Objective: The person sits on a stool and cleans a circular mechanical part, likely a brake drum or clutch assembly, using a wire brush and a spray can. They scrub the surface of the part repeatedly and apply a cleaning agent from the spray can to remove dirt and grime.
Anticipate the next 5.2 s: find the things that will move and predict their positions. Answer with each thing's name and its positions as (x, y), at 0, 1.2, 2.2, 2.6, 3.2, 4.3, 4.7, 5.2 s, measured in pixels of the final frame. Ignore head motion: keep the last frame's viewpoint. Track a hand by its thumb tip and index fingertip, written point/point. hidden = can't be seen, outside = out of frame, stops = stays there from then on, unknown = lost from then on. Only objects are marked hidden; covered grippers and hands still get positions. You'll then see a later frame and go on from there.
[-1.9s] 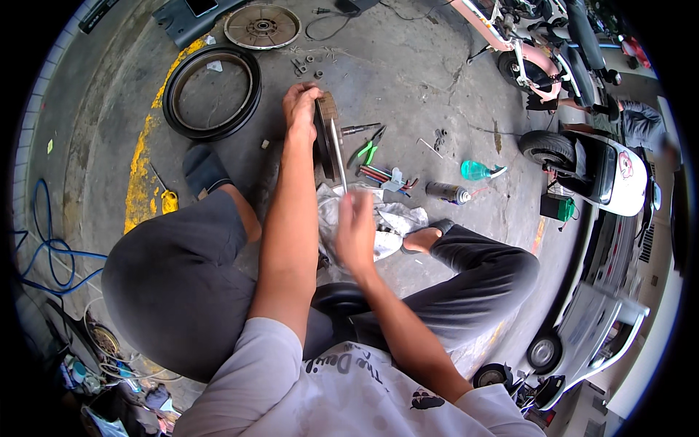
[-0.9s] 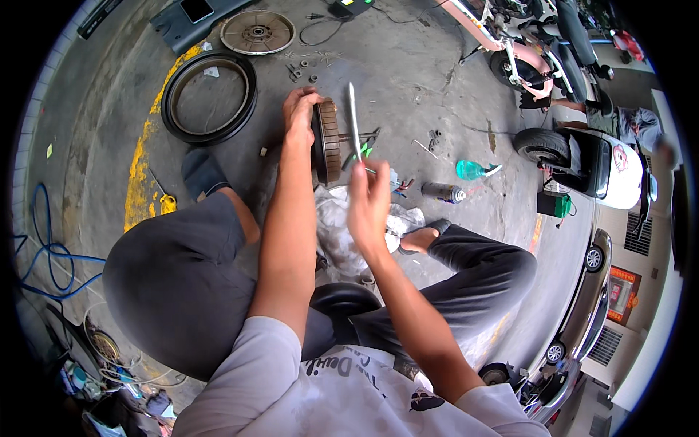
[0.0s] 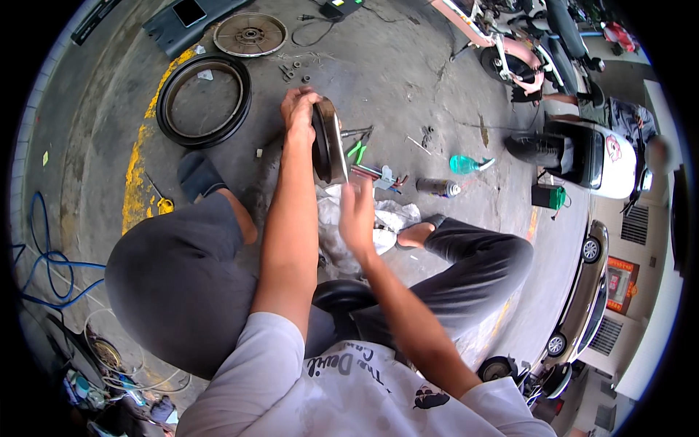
round rusty hub motor stator: (327, 141) (320, 141) (316, 141) (315, 140) (315, 137) (326, 146) (311, 164) (305, 168)
wire brush with red handle: (341, 156) (336, 121) (340, 201) (318, 143) (328, 105) (355, 202) (371, 153) (363, 154)
left hand: (313, 96)/(304, 87) (307, 98)/(301, 90) (301, 102)/(297, 93) (289, 93)/(284, 84) (310, 99)/(306, 89) (317, 112)/(309, 102) (294, 141)/(285, 133) (285, 139)/(274, 134)
right hand: (344, 187)/(345, 185) (347, 157)/(347, 159) (338, 229)/(339, 228) (317, 171)/(322, 169) (336, 141)/(338, 143) (372, 220)/(372, 220) (368, 177)/(362, 178) (356, 177)/(351, 179)

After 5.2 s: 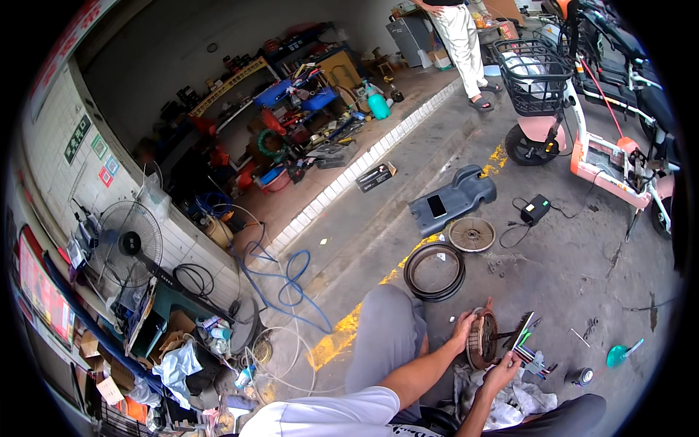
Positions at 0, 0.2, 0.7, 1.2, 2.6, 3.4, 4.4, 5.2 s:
round rusty hub motor stator: (482, 340) (485, 341) (485, 336) (495, 340) (493, 334) (497, 338) (475, 342) (499, 299)
wire brush with red handle: (520, 335) (523, 340) (525, 345) (524, 347) (500, 335) (506, 378) (571, 306) (571, 306)
left hand: (474, 313)/(472, 310) (483, 310)/(475, 309) (482, 310)/(483, 307) (497, 310)/(495, 311) (495, 304)/(494, 308) (503, 307)/(503, 307) (481, 324)/(470, 313) (489, 293)/(486, 281)
right hand: (508, 352)/(506, 354) (513, 355)/(510, 357) (509, 360)/(510, 362) (500, 352)/(514, 355) (485, 351)/(494, 342) (491, 390)/(500, 384) (548, 330)/(556, 323) (586, 310)/(594, 304)

